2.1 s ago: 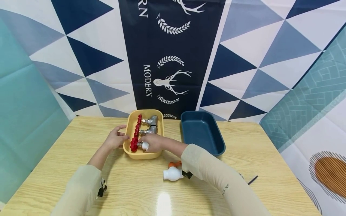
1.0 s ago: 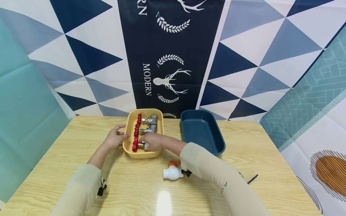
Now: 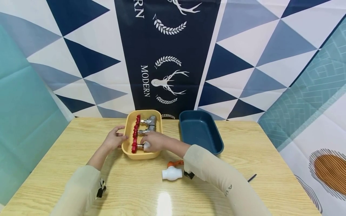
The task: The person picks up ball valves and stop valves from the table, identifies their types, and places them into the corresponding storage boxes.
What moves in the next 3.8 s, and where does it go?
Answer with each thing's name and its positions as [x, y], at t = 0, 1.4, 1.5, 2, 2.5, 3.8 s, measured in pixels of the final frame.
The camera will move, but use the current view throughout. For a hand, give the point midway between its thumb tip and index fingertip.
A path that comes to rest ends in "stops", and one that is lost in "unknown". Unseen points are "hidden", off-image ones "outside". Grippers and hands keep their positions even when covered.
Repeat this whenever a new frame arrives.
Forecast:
left hand: [132, 131] [128, 124] [129, 123] [138, 119] [151, 119] [182, 126]
right hand: [149, 147] [157, 139] [159, 138] [173, 133] [190, 133] [220, 147]

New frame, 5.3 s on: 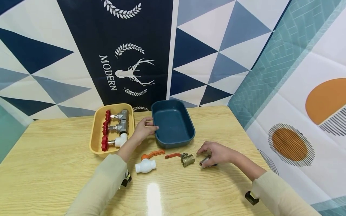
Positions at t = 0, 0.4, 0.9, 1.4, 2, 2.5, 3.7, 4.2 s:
silver ball valve with blue lever: [207, 161] [207, 162] [207, 161] [203, 155] [203, 148] [204, 140] [197, 130] [193, 126]
right hand: [205, 161] [207, 165] [209, 166] [204, 158] [204, 149] [205, 141] [198, 129] [194, 126]

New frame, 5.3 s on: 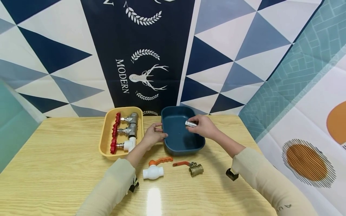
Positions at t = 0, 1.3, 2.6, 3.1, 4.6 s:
silver ball valve with blue lever: [192, 125] [181, 120] [175, 122] [173, 121] [173, 119]
right hand: [193, 126] [182, 121] [178, 122] [176, 121] [177, 119]

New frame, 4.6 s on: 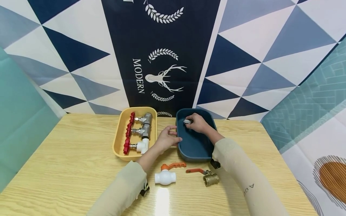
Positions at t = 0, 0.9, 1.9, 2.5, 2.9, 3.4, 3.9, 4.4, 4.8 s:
right hand: [192, 122] [191, 123] [198, 121] [201, 123] [205, 125] [209, 128] [213, 131] [216, 135] [219, 141]

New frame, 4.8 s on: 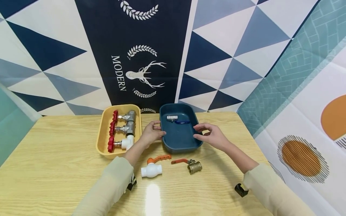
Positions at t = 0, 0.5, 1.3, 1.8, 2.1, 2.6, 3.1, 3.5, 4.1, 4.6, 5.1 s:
brass ball valve with red-orange lever: [191, 165] [191, 165] [191, 165] [191, 165] [192, 165] [191, 163] [191, 163] [191, 164] [193, 164] [193, 163] [195, 156]
right hand: [200, 131] [203, 139] [203, 153] [198, 163] [196, 164] [191, 166] [190, 167] [191, 167] [191, 166] [191, 165] [192, 159]

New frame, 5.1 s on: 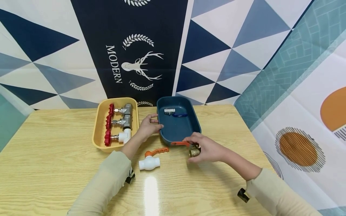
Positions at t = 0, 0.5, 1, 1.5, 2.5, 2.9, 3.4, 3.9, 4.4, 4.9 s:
brass ball valve with red-orange lever: [194, 149] [194, 143] [193, 136] [190, 133] [187, 127] [186, 125] [185, 124] [185, 123] stops
right hand: [191, 152] [192, 145] [190, 140] [189, 135] [186, 129] [186, 127] [185, 126] [184, 125] stops

